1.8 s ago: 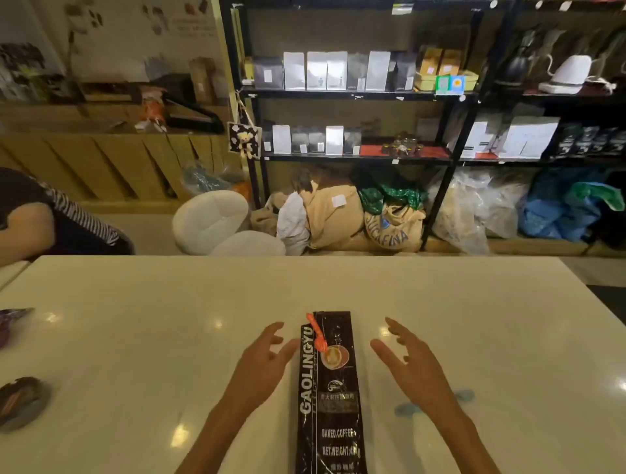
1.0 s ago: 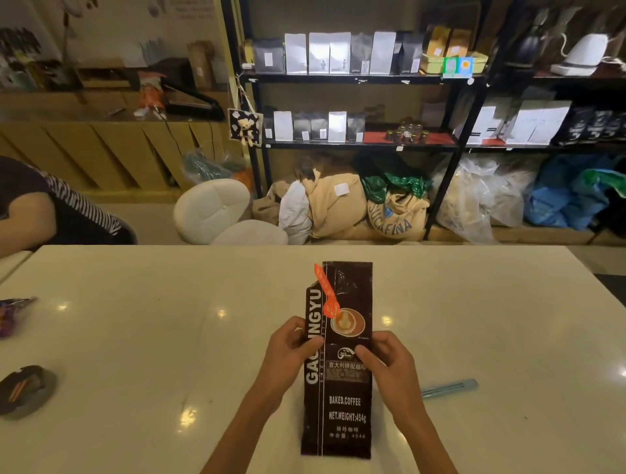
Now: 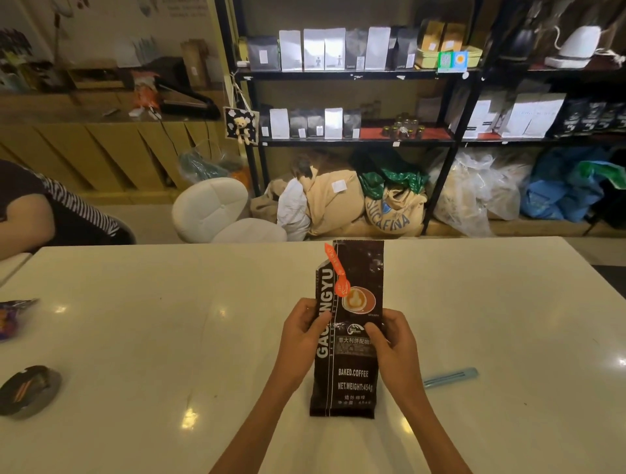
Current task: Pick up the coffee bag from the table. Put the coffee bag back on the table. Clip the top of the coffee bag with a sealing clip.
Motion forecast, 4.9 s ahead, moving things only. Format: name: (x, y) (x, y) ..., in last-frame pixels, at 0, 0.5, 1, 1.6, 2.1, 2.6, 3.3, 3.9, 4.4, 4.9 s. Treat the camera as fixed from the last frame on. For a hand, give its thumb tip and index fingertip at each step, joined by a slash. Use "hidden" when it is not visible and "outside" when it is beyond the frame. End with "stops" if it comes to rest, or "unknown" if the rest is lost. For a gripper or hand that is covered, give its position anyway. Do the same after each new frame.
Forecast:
dark brown coffee bag: (347, 337) (349, 342) (343, 348) (342, 356) (343, 359) (350, 346) (346, 380) (341, 378) (342, 382) (336, 372)
light blue sealing clip: (446, 378) (446, 378) (446, 378) (446, 378) (446, 378) (446, 378) (445, 385) (355, 349) (352, 345) (345, 346)
left hand: (327, 312)/(328, 308) (331, 318)/(325, 279) (334, 328)/(334, 292) (323, 308)/(333, 311) (319, 300)/(333, 307) (311, 292)/(326, 300) (316, 321)/(327, 317) (326, 324)/(334, 336) (325, 321)/(334, 335) (307, 321)/(319, 330)
right hand: (368, 325)/(371, 315) (372, 317)/(372, 319) (363, 320)/(362, 300) (350, 315)/(350, 310) (357, 296)/(369, 291) (364, 299)/(354, 310) (455, 409)/(442, 385) (346, 350)/(342, 332) (346, 349)/(343, 329) (370, 350)/(364, 348)

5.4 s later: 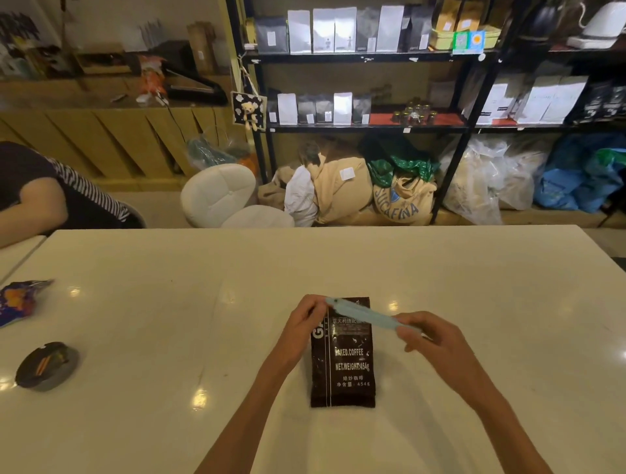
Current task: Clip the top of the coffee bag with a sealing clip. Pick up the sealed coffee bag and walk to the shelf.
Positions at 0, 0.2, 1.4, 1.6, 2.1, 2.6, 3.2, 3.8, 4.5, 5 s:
dark brown coffee bag: (342, 353) (344, 353) (348, 355) (347, 354) (348, 356) (349, 354) (358, 323) (334, 310) (392, 320) outside
light blue sealing clip: (370, 316) (413, 307) (344, 312) (343, 310) (342, 312) (344, 311) (355, 280) (323, 269) (395, 271) outside
left hand: (323, 310)/(331, 308) (334, 323)/(321, 281) (339, 320)/(327, 303) (327, 304)/(329, 301) (326, 307)/(326, 306) (333, 308)/(331, 306) (338, 299)/(338, 296) (303, 301)/(320, 308) (363, 297)/(377, 308) outside
right hand: (400, 332)/(396, 326) (439, 323)/(435, 317) (366, 314)/(376, 303) (366, 313)/(376, 302) (364, 314)/(373, 302) (365, 312)/(375, 299) (385, 286)/(367, 299) (367, 298)/(349, 312) (416, 322)/(399, 331) outside

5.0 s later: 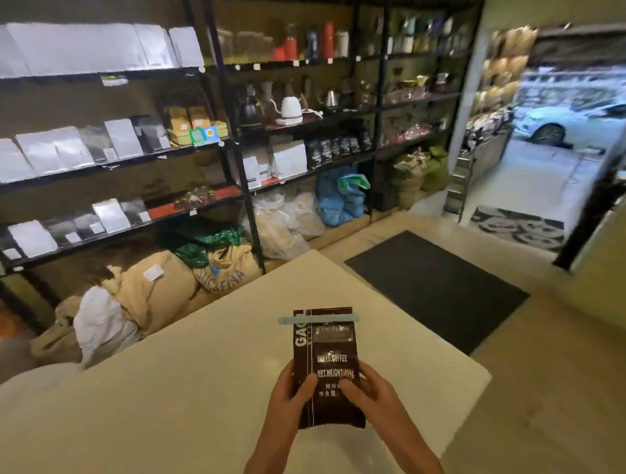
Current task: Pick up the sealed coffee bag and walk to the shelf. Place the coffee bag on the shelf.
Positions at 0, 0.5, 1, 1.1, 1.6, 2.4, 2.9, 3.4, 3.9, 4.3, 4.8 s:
dark brown coffee bag: (327, 366) (452, 300) (552, 237) (555, 223) (499, 178) (321, 151) (223, 163) (165, 176) (162, 195) (161, 204) (161, 204)
light blue sealing clip: (319, 319) (452, 261) (547, 208) (549, 196) (494, 160) (311, 140) (211, 152) (155, 169) (159, 190) (159, 198) (159, 197)
left hand: (318, 373)/(315, 356) (442, 306)/(439, 285) (545, 239)/(540, 229) (548, 226)/(542, 217) (494, 180)/(489, 177) (321, 153)/(318, 151) (224, 166)/(220, 160) (146, 162)/(137, 163) (136, 187)/(138, 184) (137, 196)/(142, 194) (136, 195)/(141, 195)
right hand: (339, 380)/(338, 362) (466, 320)/(468, 302) (564, 246)/(564, 237) (568, 232)/(565, 223) (507, 182)/(508, 175) (328, 154)/(323, 152) (230, 165)/(227, 165) (172, 177)/(169, 176) (167, 194)/(166, 191) (166, 203)/(164, 198) (165, 205)/(165, 200)

